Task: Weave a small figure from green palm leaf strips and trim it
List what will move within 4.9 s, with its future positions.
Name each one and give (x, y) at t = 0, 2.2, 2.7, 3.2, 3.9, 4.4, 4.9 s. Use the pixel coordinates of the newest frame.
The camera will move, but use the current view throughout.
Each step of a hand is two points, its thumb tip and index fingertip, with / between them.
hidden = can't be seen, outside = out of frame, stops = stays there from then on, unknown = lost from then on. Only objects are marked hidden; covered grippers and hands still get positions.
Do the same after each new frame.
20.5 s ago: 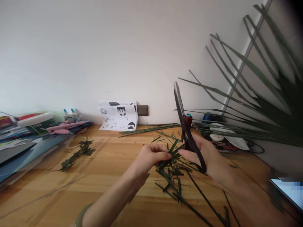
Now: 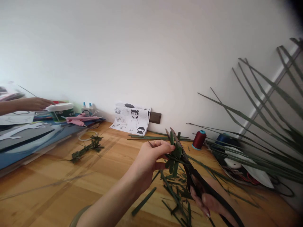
black-handled scissors: (190, 172) hidden hidden (200, 158) (203, 159) (204, 158) hidden
small woven palm leaf figure: (174, 154) (177, 155) (172, 156) (169, 149) (189, 180) (187, 178) (176, 151)
left hand: (177, 147)/(172, 152) (179, 149)/(176, 151) (175, 148)/(173, 151) (171, 143)/(168, 146) (188, 171)/(185, 173) (184, 167)/(183, 170) (173, 145)/(173, 146)

